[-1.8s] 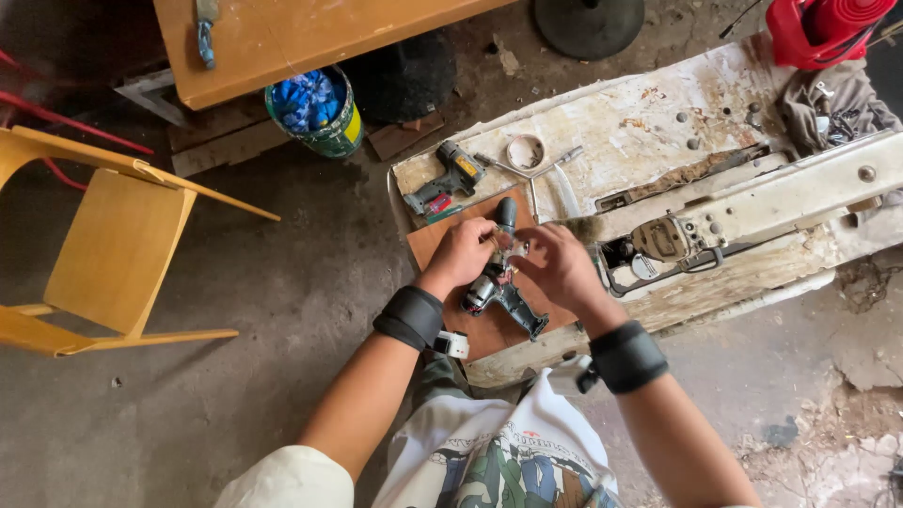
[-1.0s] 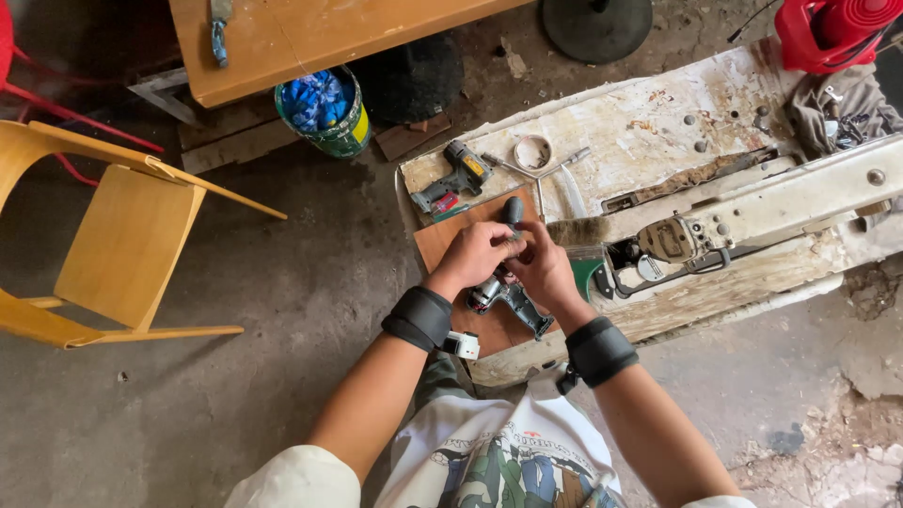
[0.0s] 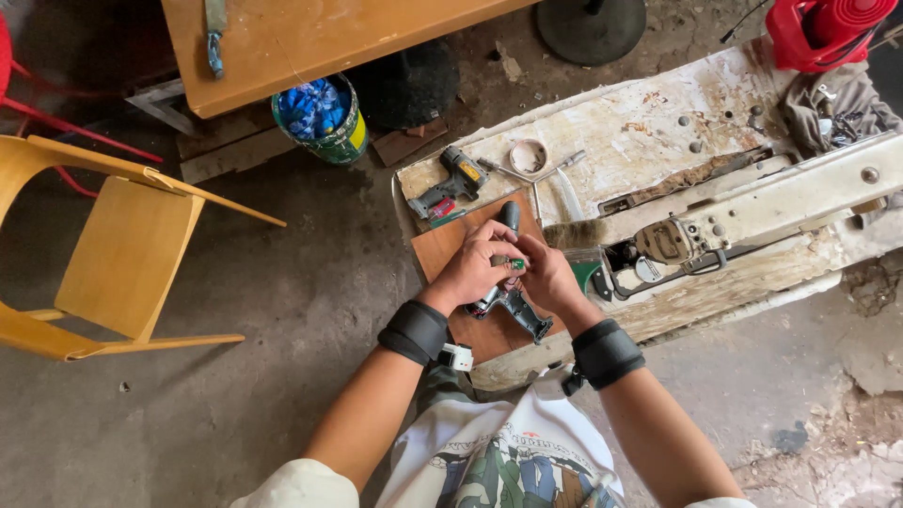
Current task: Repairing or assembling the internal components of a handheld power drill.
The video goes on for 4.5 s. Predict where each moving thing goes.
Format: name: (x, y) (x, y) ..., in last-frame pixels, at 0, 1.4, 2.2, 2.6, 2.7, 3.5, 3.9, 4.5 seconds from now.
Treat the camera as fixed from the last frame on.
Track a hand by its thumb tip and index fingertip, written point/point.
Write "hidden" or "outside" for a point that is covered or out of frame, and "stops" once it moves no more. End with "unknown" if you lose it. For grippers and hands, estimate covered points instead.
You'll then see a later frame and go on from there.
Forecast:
left hand: (520, 271)/(523, 261) (518, 251)/(525, 251) (509, 246)/(508, 242) (506, 240)/(501, 245) (509, 240)/(504, 244) (521, 251)/(514, 245) (522, 254)/(517, 260) (506, 253)/(500, 250)
right hand: (511, 265)/(513, 245) (510, 261)/(520, 233) (524, 260)/(528, 258) (522, 279)/(525, 274) (521, 282)/(521, 275) (516, 265)/(519, 255) (508, 274)/(520, 239) (530, 274)/(528, 271)

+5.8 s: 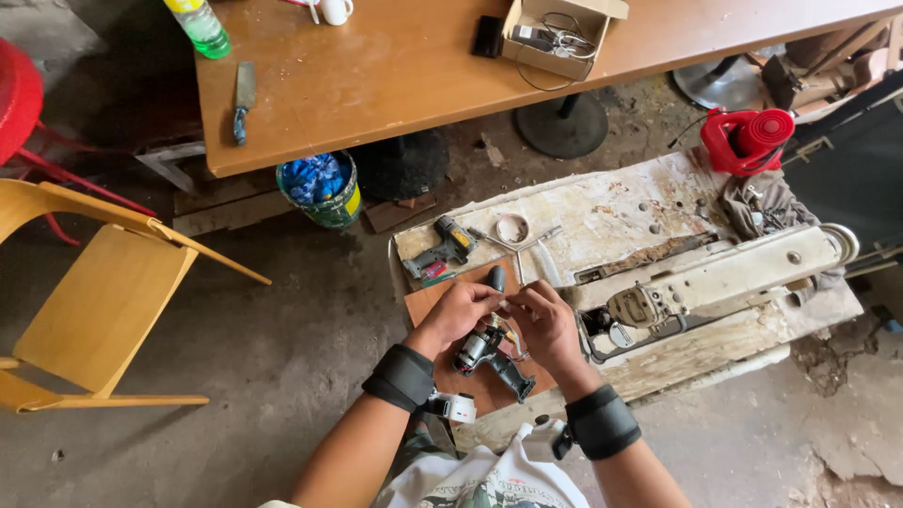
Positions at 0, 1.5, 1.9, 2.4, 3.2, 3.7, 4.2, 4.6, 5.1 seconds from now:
small green circuit board with wires: (505, 313) (505, 323) (509, 322) (514, 327) (520, 324) (531, 333) (533, 335) (536, 332) (542, 335)
left hand: (501, 297)/(506, 307) (497, 309)/(504, 317) (507, 301)/(511, 308) (518, 301)/(517, 318) (499, 315)/(509, 291) (520, 335)/(517, 330) (520, 334)/(516, 329) (525, 328)/(521, 326) (526, 328)/(522, 327)
right hand: (508, 306)/(509, 302) (504, 311)/(500, 307) (507, 310)/(514, 306) (523, 308)/(522, 305) (547, 328)/(544, 322) (554, 346)/(555, 348) (557, 354)/(556, 350) (569, 342)/(571, 346) (576, 329)/(574, 340)

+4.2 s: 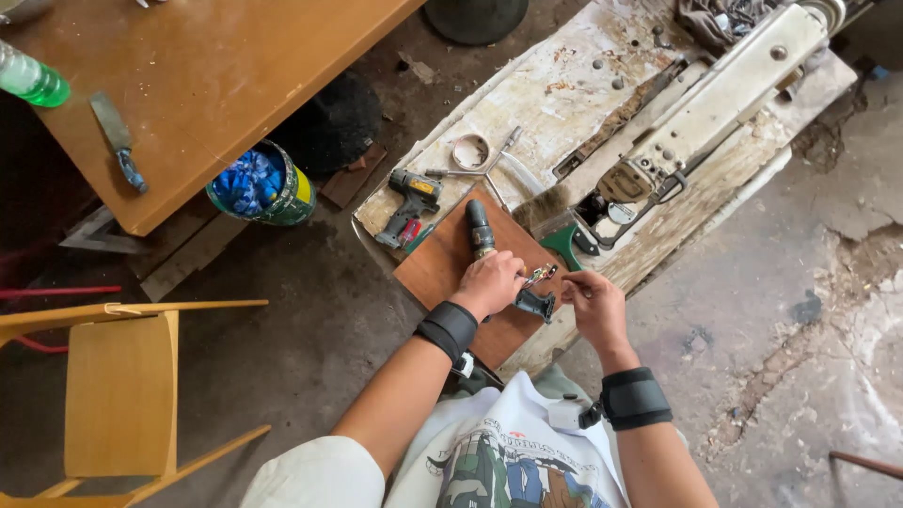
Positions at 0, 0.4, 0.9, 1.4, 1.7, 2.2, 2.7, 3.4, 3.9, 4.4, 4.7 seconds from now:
small green circuit board with wires: (536, 274) (538, 269) (545, 269) (549, 267) (549, 266) (554, 275) (553, 282) (552, 271) (550, 272) (553, 275) (548, 281)
left hand: (523, 279)/(518, 275) (525, 271)/(521, 269) (526, 269)/(522, 270) (532, 268)/(528, 269) (533, 267)/(528, 266) (534, 283)/(530, 281) (535, 282)/(531, 280) (534, 264)/(529, 264) (531, 259)/(526, 261) (532, 267)/(527, 269) (528, 273)/(524, 274)
right hand: (567, 283)/(564, 278) (574, 266)/(577, 268) (575, 247)/(577, 257) (606, 232)/(602, 228) (635, 247)/(628, 242) (618, 295)/(614, 288) (732, 313)/(770, 285) (644, 250)/(639, 249) (642, 247)/(638, 242) (761, 260)/(774, 231) (717, 277)/(753, 234)

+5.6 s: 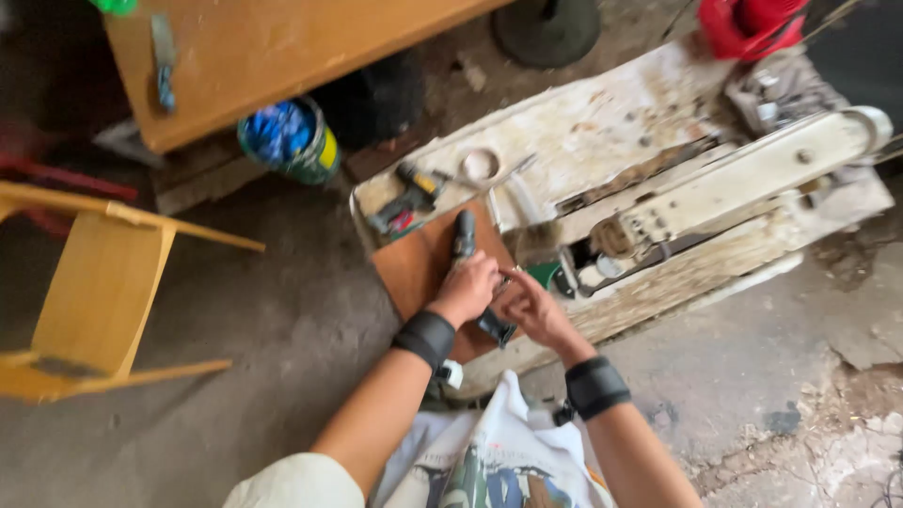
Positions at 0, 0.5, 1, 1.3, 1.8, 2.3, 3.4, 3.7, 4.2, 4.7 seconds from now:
small green circuit board with wires: (501, 284) (504, 286) (508, 287) (508, 281) (492, 275) (494, 280) (482, 269) hidden hidden hidden
green-handled paintbrush: (540, 268) (540, 268) (540, 268) (548, 273) (561, 265) (564, 279) (469, 287) (505, 271) (488, 269) (484, 276)
left hand: (498, 276)/(492, 277) (461, 283)/(453, 282) (456, 286)/(453, 279) (456, 280)/(457, 269) (434, 285)/(430, 284) (435, 295)/(433, 293) (424, 289)/(428, 286) (430, 296)/(427, 292) (429, 289)/(424, 284) (429, 291)/(424, 279)
right hand: (511, 306)/(506, 277) (517, 290)/(518, 284) (521, 291)/(522, 280) (547, 289)/(562, 289) (569, 297)/(584, 291) (599, 287)/(603, 272) (467, 300)/(460, 275) (491, 276)/(493, 256) (480, 279)/(480, 258) (478, 285)/(481, 263)

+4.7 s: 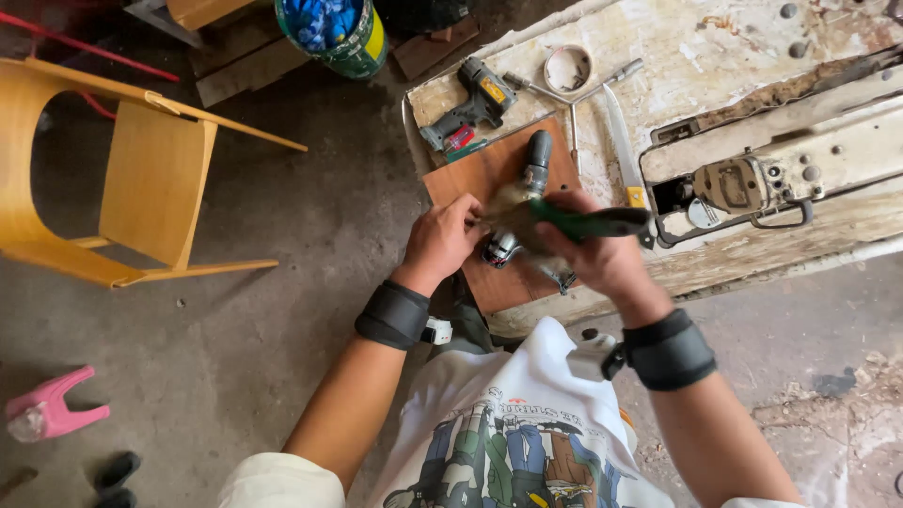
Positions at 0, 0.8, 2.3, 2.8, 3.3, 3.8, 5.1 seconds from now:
small green circuit board with wires: hidden (523, 192) (535, 201) (542, 203) (539, 210) (537, 218) hidden
green-handled paintbrush: (553, 216) (554, 224) (643, 232) (619, 219) (593, 217) (605, 218) (591, 232)
left hand: (482, 225)/(478, 210) (475, 240)/(473, 230) (482, 231)/(482, 214) (524, 226)/(524, 219) (522, 225)/(529, 222) (524, 220)/(529, 222) (516, 229)/(525, 224)
right hand: (545, 227)/(552, 200) (543, 232)/(549, 208) (618, 239)/(626, 216) (599, 223)/(608, 202) (576, 228)/(583, 205) (581, 225)/(590, 202) (564, 242)/(575, 215)

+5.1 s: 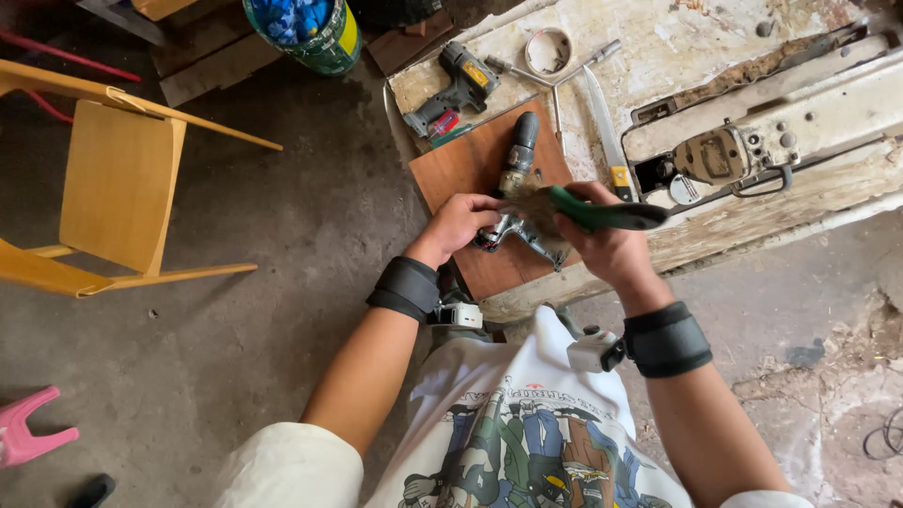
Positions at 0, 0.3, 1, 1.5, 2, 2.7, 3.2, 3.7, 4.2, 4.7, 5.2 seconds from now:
green-handled paintbrush: (576, 210) (563, 208) (555, 209) (564, 204) (555, 214) (552, 222) (535, 232) (570, 211) (545, 226) (561, 212) (591, 205)
left hand: (499, 216)/(507, 211) (499, 216)/(508, 212) (507, 219)/(508, 218) (503, 220)/(508, 217) (502, 221)/(508, 219) (496, 225)/(503, 217) (498, 233)/(511, 216) (491, 230)/(501, 208) (500, 229)/(511, 200) (499, 221)/(506, 203) (486, 230)/(493, 215)
right hand: (551, 222)/(560, 195) (547, 222)/(557, 194) (542, 221)/(551, 191) (550, 220)/(555, 193) (542, 227)/(547, 195) (544, 236)/(542, 208) (535, 241)/(523, 215) (564, 225)/(560, 198) (542, 240)/(539, 209) (555, 224)/(552, 197) (576, 219)/(580, 192)

